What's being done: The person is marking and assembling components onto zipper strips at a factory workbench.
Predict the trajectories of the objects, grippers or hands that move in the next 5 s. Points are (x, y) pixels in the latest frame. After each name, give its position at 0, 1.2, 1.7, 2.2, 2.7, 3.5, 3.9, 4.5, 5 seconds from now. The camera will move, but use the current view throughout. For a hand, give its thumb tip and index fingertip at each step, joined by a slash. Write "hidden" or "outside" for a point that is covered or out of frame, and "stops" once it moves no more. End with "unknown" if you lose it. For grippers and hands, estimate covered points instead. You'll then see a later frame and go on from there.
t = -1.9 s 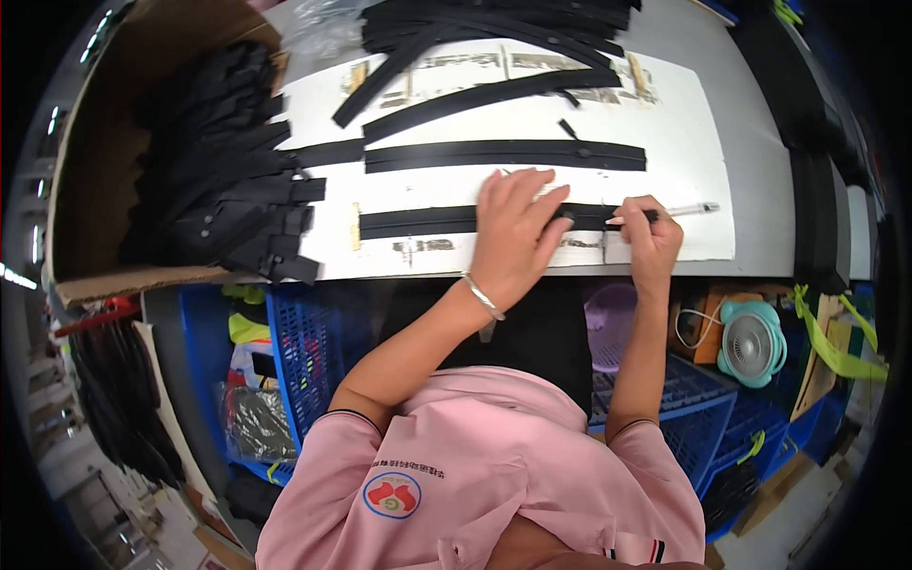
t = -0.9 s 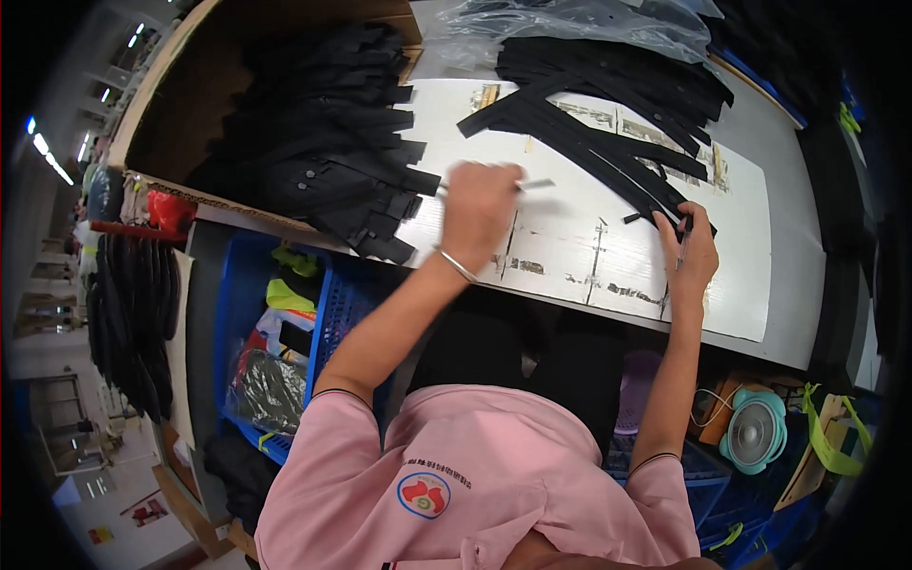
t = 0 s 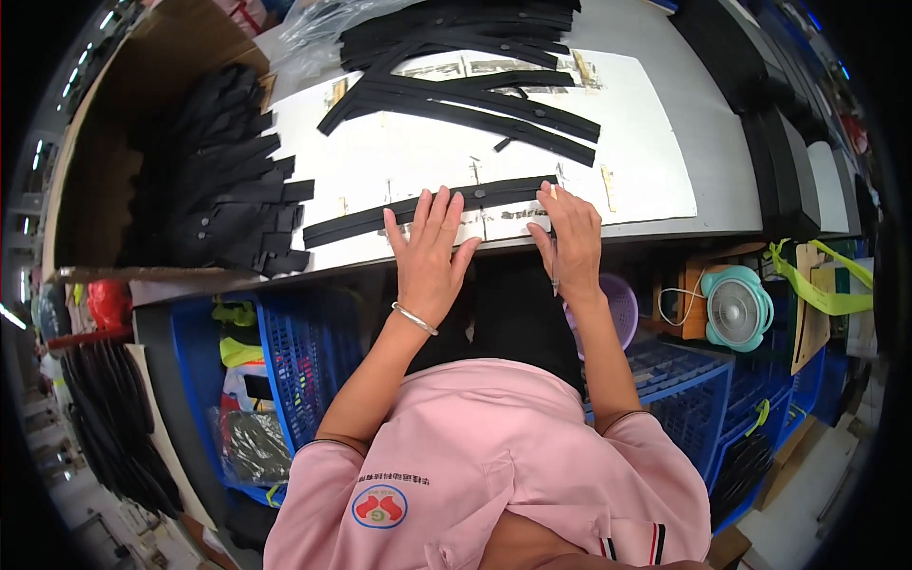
clear pen with black grip: (554, 256) (522, 208) (453, 181) (448, 184) (438, 196) (523, 173) (524, 178) (507, 182) (612, 174)
black zipper strip: (430, 204) (461, 198) (472, 201) stops
left hand: (471, 241)/(460, 196) (419, 247)/(384, 209) (425, 251)/(389, 210) (424, 251)/(387, 210) (421, 252)/(386, 211) (421, 249)/(385, 208) (472, 213)/(468, 204) (469, 213)/(465, 206) (491, 208)/(488, 200)
right hand: (534, 224)/(542, 194) (465, 198)/(460, 189) (408, 188)/(414, 190) (408, 192)/(411, 196) (401, 212)/(406, 216) (487, 174)/(491, 184) (486, 175)/(491, 185) (479, 192)/(484, 202) (575, 166)/(570, 179)

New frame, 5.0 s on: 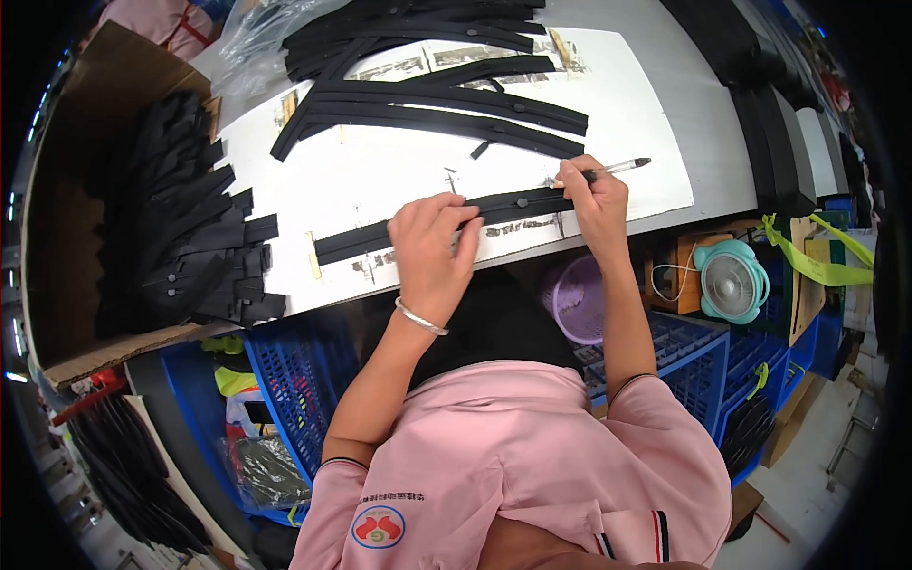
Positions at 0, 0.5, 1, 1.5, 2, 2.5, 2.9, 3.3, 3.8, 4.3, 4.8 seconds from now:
clear pen with black grip: (604, 171) (593, 179) (580, 176) (631, 178) (622, 177) (598, 180) (541, 263) (584, 251) (607, 253) (587, 217) (432, 204)
black zipper strip: (459, 212) (459, 212) (459, 212) (432, 120) (421, 125) stops
black zipper strip: hidden hidden hidden hidden (201, 249) (294, 233) (396, 217) (440, 221) (461, 215) (452, 215) (450, 215)
left hand: (474, 223)/(471, 215) (532, 212)/(533, 203) (529, 211)/(528, 201) (469, 131)/(502, 98) (270, 247)/(272, 213) (411, 202)/(408, 192) (493, 227)/(481, 182) (449, 266)/(417, 218) (398, 292)/(353, 249) (400, 281)/(368, 240) (400, 278)/(368, 243)
right hand: (564, 165)/(558, 179) (557, 170)/(556, 181) (548, 182)/(554, 196) (593, 169)/(584, 177) (583, 165)/(573, 173) (574, 165)/(569, 160) (523, 229)/(522, 200) (570, 224)/(571, 196) (595, 214)/(600, 188) (557, 193)/(554, 172) (383, 219)/(390, 215)

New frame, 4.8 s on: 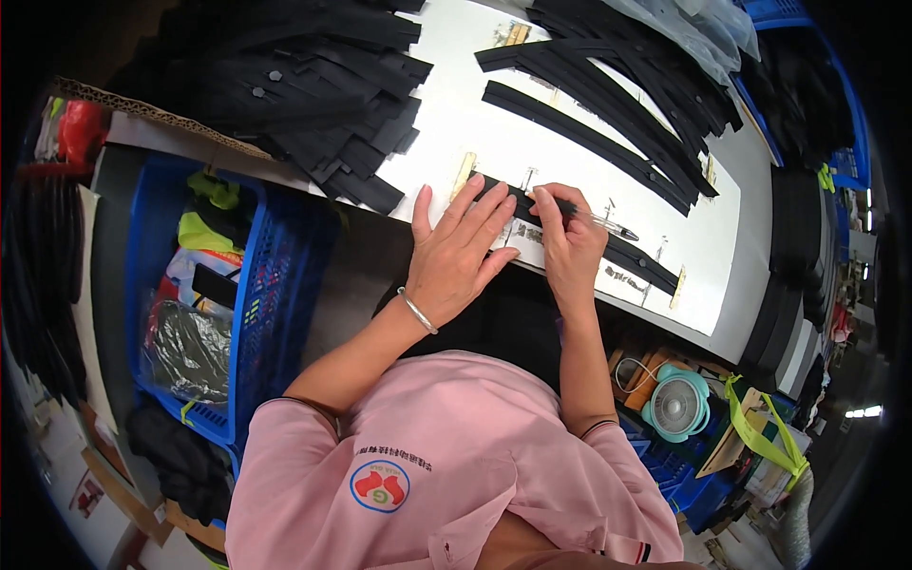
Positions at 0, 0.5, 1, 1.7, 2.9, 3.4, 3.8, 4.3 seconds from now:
clear pen with black grip: (587, 217) (587, 216) (580, 223) (642, 243) (666, 269) (688, 275) (674, 272) (669, 265)
right hand: (539, 196)/(539, 195) (539, 197)/(538, 197) (534, 212)/(531, 217) (611, 223)/(607, 228) (633, 251)/(623, 254) (666, 254)/(656, 256) (658, 252)/(652, 257) (649, 258)/(643, 263)

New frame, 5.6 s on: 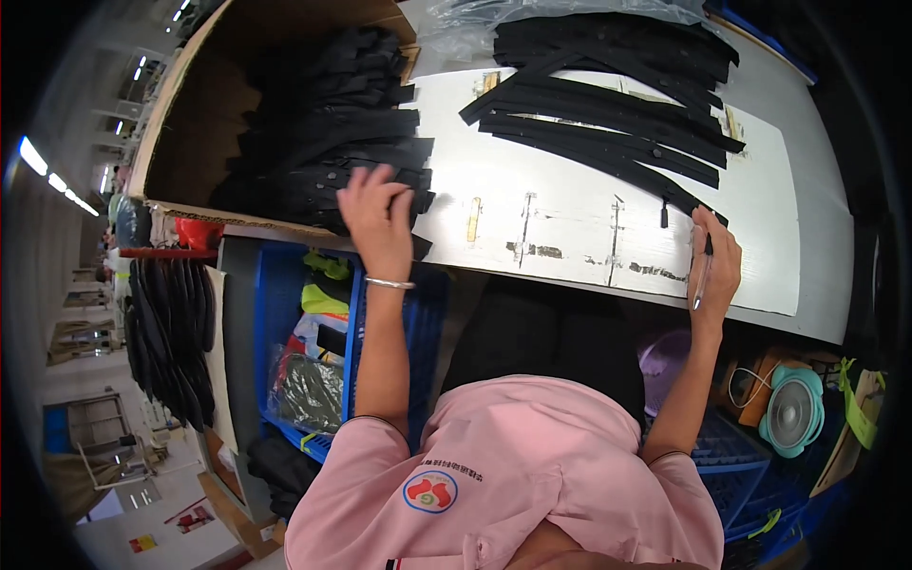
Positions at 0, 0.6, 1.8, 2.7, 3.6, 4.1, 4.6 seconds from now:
clear pen with black grip: (704, 271) (668, 320) (628, 233) (582, 228) (660, 232) stops
black zipper strip: (342, 192) (560, 234) (604, 234) stops
left hand: (406, 193)/(401, 190) (638, 257)/(649, 226) (542, 283)/(522, 230) (545, 284)/(523, 230) (541, 285)/(520, 230) (603, 284)/(602, 245) unknown
right hand: (698, 229)/(702, 209) (668, 279)/(679, 250) (576, 218)/(567, 214) (542, 224)/(545, 229) (634, 217)/(633, 231) (629, 218)/(628, 229) (624, 232)/(625, 247)

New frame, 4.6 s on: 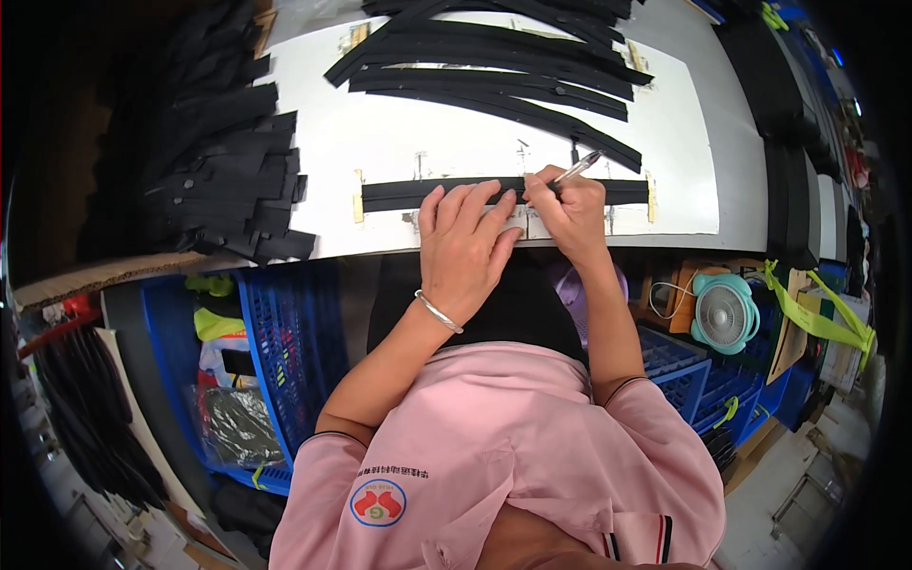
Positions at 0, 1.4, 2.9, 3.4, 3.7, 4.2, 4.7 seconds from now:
clear pen with black grip: (567, 175) (642, 175) (659, 165) (655, 155) (654, 153) (655, 153) (645, 153)
bunch of black zipper strips: (207, 192) (207, 192) (207, 192) (207, 192) (219, 158) (240, 166) (264, 187)
right hand: (532, 178)/(534, 194) (612, 173)/(607, 186) (630, 153)/(618, 166) (631, 142)/(618, 159) (628, 142)/(615, 160) (630, 141)/(615, 154) (616, 144)/(605, 155)

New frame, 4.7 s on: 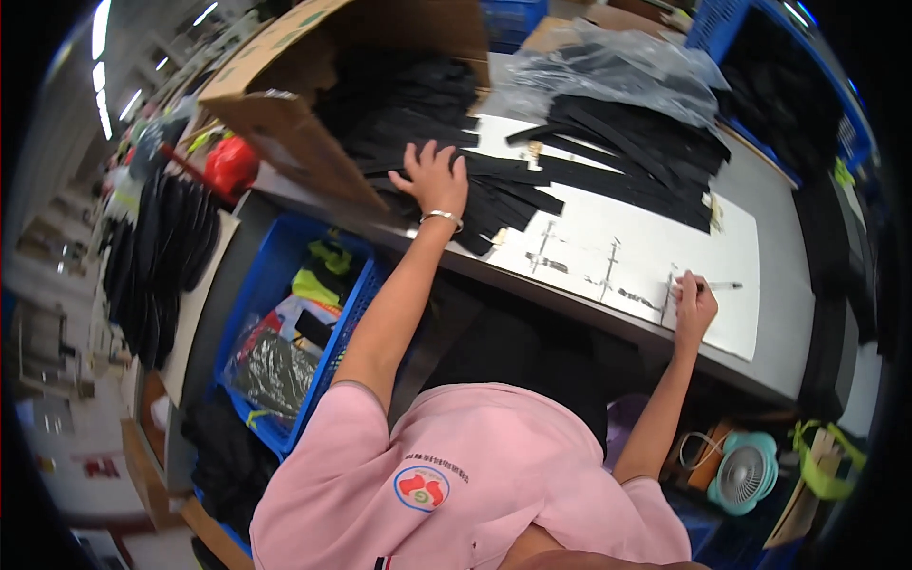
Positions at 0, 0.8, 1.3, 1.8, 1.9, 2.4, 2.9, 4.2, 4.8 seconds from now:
clear pen with black grip: (708, 286) (708, 296) (710, 306) (641, 340) (650, 345) (680, 356) (682, 354) (596, 259) (589, 261)
black zipper strip: hidden (478, 176) (554, 237) (587, 258) (595, 262) (605, 277) stops
left hand: (462, 162)/(455, 154) (500, 181)/(506, 173) (600, 246)/(605, 230) (638, 276)/(639, 269) (630, 274)/(634, 265) (589, 285)/(597, 261) (548, 291)/(545, 250) unknown
right hand: (689, 274)/(679, 283) (687, 282)/(679, 292) (697, 281)/(693, 275) (646, 310)/(659, 292) (657, 316)/(669, 298) (689, 323)/(700, 308) (692, 325)/(700, 310) (562, 244)/(564, 245) (560, 255)/(558, 261)

